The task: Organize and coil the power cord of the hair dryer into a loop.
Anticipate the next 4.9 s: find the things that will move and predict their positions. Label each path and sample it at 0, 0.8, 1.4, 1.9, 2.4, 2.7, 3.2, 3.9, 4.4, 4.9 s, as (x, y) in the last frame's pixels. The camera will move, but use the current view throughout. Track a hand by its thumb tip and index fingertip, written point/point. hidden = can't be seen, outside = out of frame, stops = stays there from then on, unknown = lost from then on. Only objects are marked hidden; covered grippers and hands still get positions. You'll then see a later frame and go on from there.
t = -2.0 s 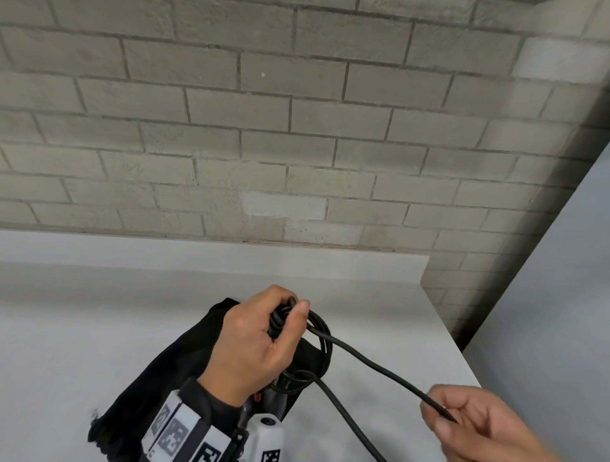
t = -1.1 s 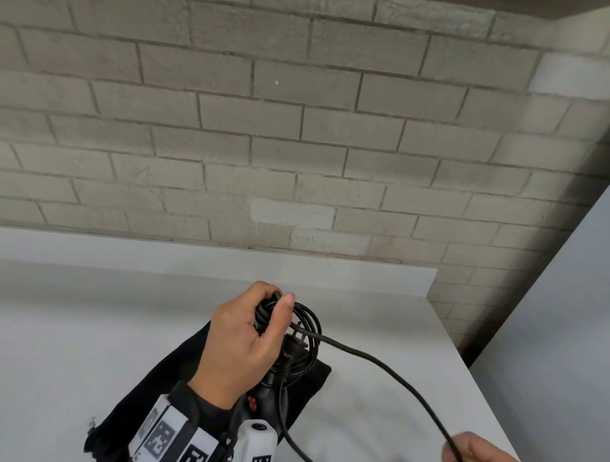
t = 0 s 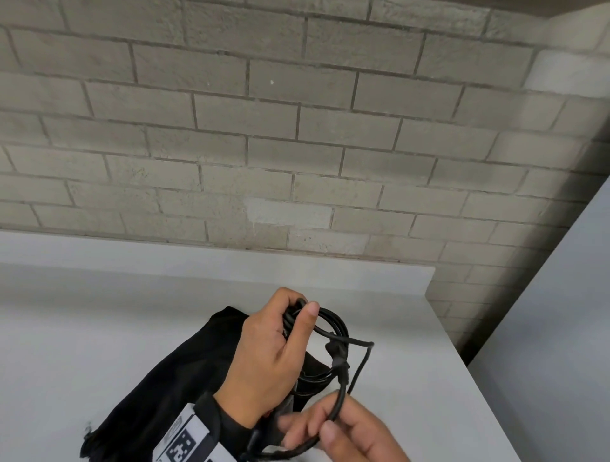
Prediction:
black hair dryer power cord: (319, 343) (271, 320) (300, 354) (308, 378) (316, 390) (308, 374) (306, 370) (304, 368) (299, 367) (306, 363)
left hand: (316, 310)/(309, 321) (247, 281)/(254, 306) (278, 314)/(284, 330) (299, 328)/(303, 351) (321, 359)/(308, 375) (302, 337)/(299, 354) (301, 325)/(307, 343) (297, 319)/(298, 338) (296, 323)/(304, 331) (306, 322)/(309, 333)
right hand: (317, 398)/(300, 406) (430, 381)/(409, 382) (367, 385)/(376, 341) (333, 329)/(331, 328) (320, 335)/(320, 342) (305, 391)/(304, 358) (296, 400)/(326, 357) (324, 341)/(336, 403) (324, 372)/(311, 385) (381, 405)/(382, 399)

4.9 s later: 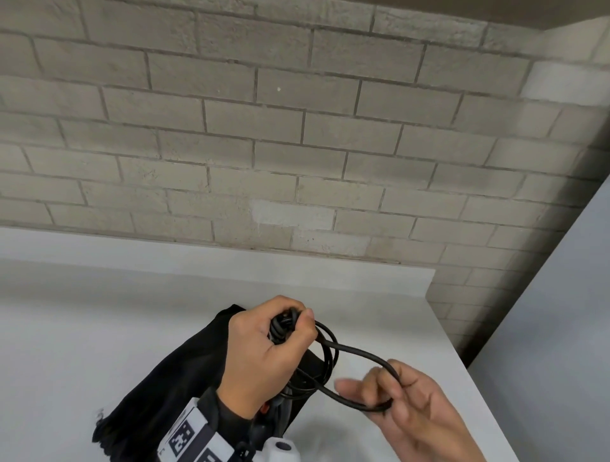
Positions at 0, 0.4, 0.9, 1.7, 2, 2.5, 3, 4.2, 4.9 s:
black hair dryer power cord: (310, 351) (316, 351) (281, 332) (312, 361) (317, 371) (312, 366) (311, 357) (314, 354) (319, 361)
left hand: (310, 312)/(313, 324) (313, 311)/(320, 323) (274, 290)/(282, 295) (320, 319)/(316, 324) (339, 355)/(317, 349) (321, 332)/(309, 338) (317, 328)/(314, 311) (320, 318)/(320, 318) (322, 326)/(325, 321)
right hand: (379, 389)/(381, 385) (457, 399)/(465, 403) (520, 434)/(526, 453) (334, 355)/(329, 355) (341, 311)/(338, 317) (325, 348)/(315, 343) (305, 385)/(313, 356) (346, 355)/(340, 377) (411, 418)/(454, 429)

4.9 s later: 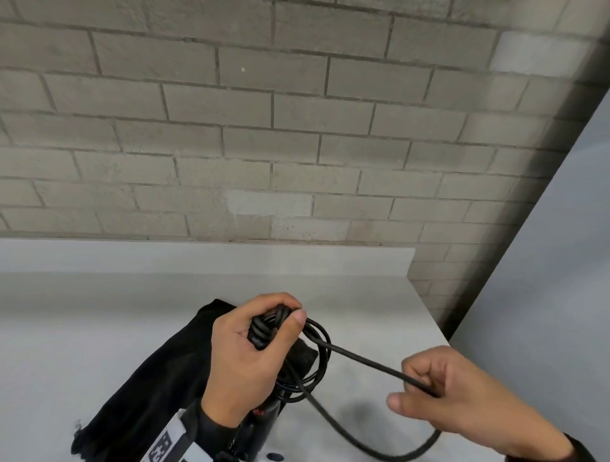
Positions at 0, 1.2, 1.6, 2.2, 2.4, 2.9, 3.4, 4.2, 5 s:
black hair dryer power cord: (297, 351) (300, 337) (281, 324) (294, 345) (298, 348) (301, 350) (306, 359) (302, 355) (310, 355)
left hand: (298, 316)/(302, 310) (303, 300)/(299, 296) (281, 291)/(275, 288) (304, 316)/(293, 303) (308, 318)/(296, 306) (317, 325)/(306, 309) (328, 351)/(329, 308) (316, 340)/(300, 325) (325, 337)/(313, 322)
right hand: (392, 398)/(434, 404) (271, 424)/(284, 417) outside/(330, 461) (370, 392)/(367, 390) (327, 372)/(358, 333) (335, 363)/(347, 358) (328, 298)/(321, 305) (305, 366)/(303, 322) (319, 342)/(314, 337)

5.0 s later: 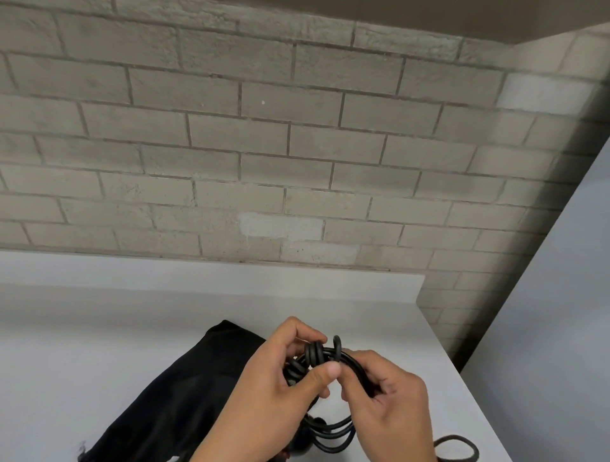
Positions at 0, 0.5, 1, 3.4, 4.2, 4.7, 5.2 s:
black hair dryer power cord: (324, 386) (334, 391) (326, 381) (293, 327) (316, 361) (309, 371) (305, 358)
left hand: (339, 368)/(328, 352) (354, 372)/(341, 359) (335, 346)/(328, 358) (302, 295)/(289, 314) (346, 367)/(328, 335) (330, 356)/(309, 350) (310, 327)/(310, 328)
right hand: (333, 373)/(329, 367) (326, 383)/(325, 393) (335, 384)/(337, 395) (402, 446)/(390, 416) (338, 324)/(334, 328) (330, 324)/(321, 341) (306, 380)/(303, 356)

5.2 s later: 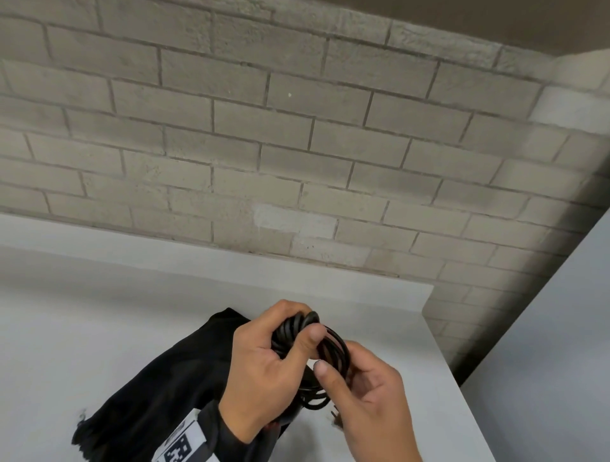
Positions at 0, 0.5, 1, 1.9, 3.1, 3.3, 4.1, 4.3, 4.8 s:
black hair dryer power cord: (313, 354) (317, 360) (320, 365) (319, 357) (302, 334) (300, 340) (313, 349) (324, 359) (328, 370)
left hand: (322, 324)/(319, 325) (329, 323)/(328, 330) (322, 317)/(332, 319) (333, 327)/(328, 314) (317, 310)/(313, 304) (311, 315)/(311, 307) (337, 329)/(327, 319) (362, 379)/(340, 337) (361, 363)/(344, 352)
right hand: (311, 376)/(310, 352) (321, 370)/(342, 345) (326, 373)/(355, 342) (358, 358)/(346, 395) (410, 395)/(411, 402) outside (370, 362)/(366, 364) (372, 336)/(366, 349) (365, 312)/(354, 331)

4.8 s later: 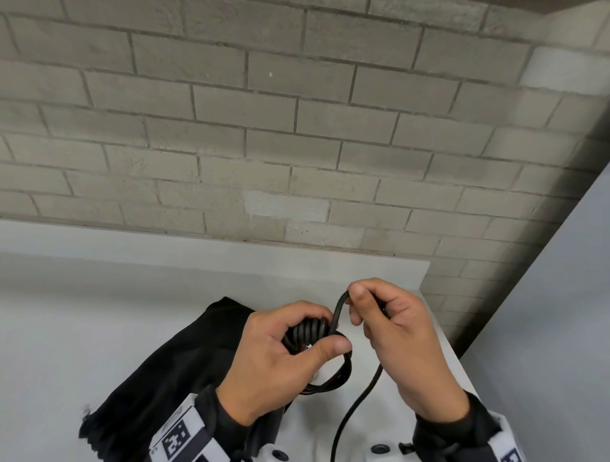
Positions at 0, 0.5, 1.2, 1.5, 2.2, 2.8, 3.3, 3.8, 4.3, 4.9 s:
black hair dryer power cord: (319, 348) (314, 337) (315, 347) (312, 340) (313, 341) (316, 340) (314, 332) (325, 339) (314, 338) (293, 327)
left hand: (350, 338)/(335, 329) (333, 309)/(323, 311) (327, 306)/(329, 303) (321, 296)/(322, 302) (326, 298)/(319, 301) (334, 308)/(323, 308) (332, 304)/(323, 304) (340, 317)/(336, 311) (336, 312)/(325, 308) (306, 298)/(303, 297)
right hand: (354, 289)/(344, 308) (315, 349)/(324, 306) (316, 365)/(328, 328) (313, 365)/(338, 348) (338, 330)/(338, 369) (368, 345)/(355, 372) (413, 430)/(400, 411) (390, 438)/outside (357, 401)/(328, 390) outside

